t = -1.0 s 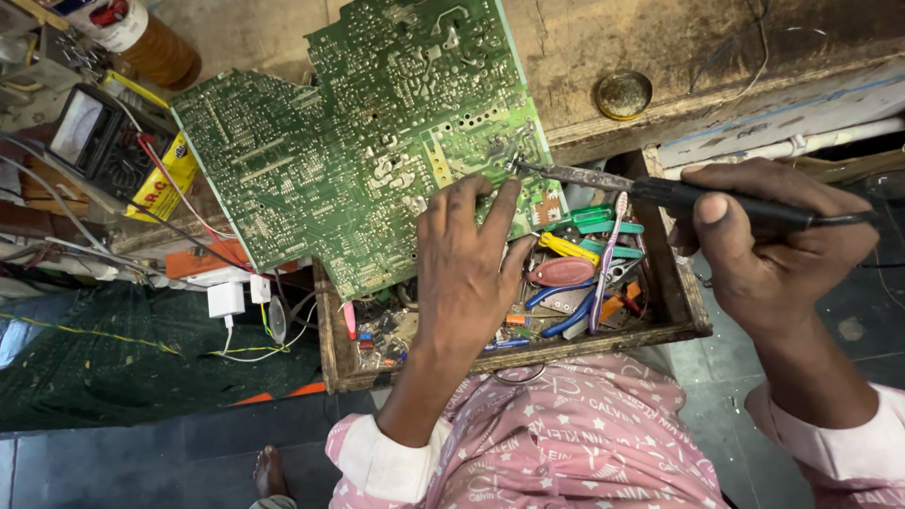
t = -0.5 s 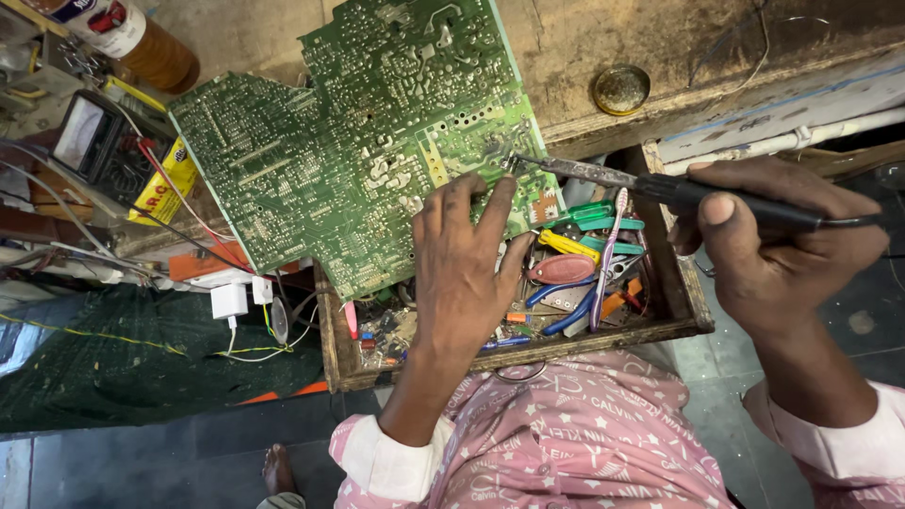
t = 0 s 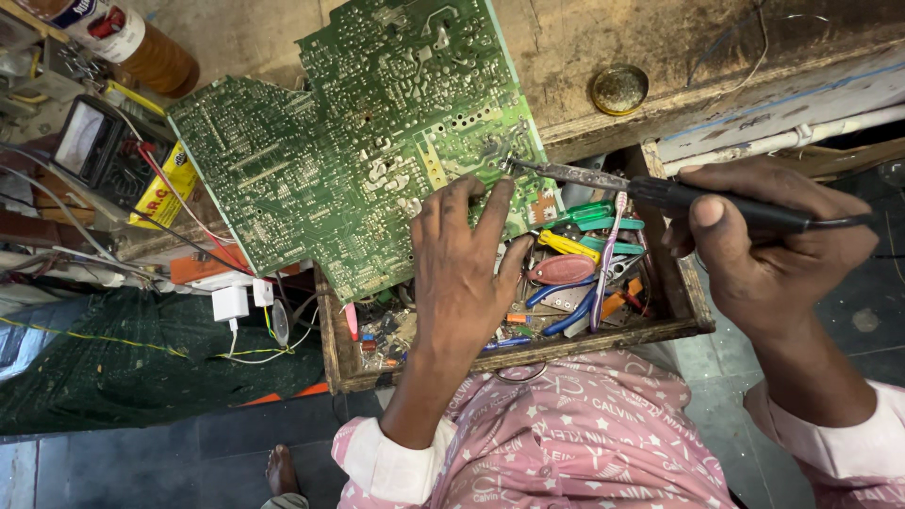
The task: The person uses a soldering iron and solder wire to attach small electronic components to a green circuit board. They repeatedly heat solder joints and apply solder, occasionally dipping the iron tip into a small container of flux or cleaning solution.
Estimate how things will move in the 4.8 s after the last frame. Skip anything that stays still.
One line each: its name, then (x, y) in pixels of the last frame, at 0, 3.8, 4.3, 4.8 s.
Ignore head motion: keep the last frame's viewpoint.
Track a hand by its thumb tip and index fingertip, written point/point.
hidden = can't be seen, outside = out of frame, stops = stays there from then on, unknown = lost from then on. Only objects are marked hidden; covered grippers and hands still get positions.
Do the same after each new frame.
left hand: (525, 243)/(503, 182) (510, 271)/(505, 231) (512, 262)/(510, 229) (514, 245)/(514, 218)

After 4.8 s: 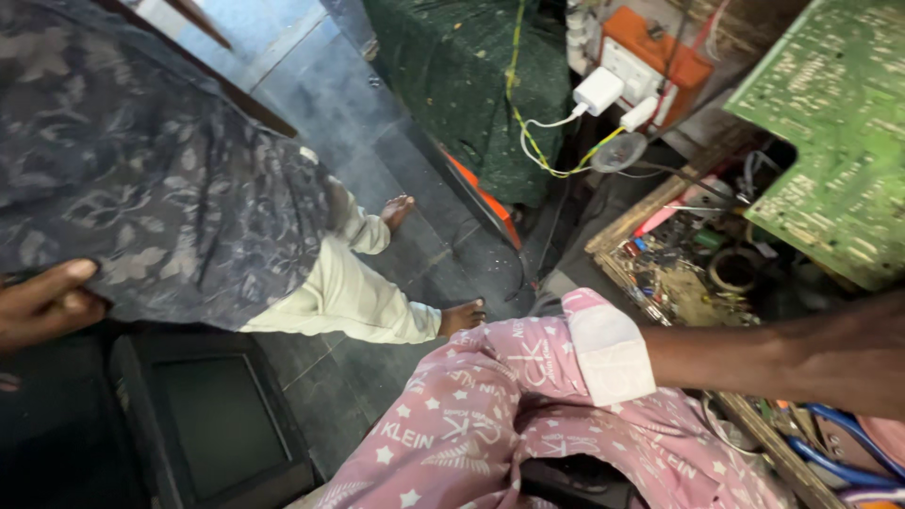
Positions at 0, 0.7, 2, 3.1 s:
left hand: (889, 377)/outside outside outside outside

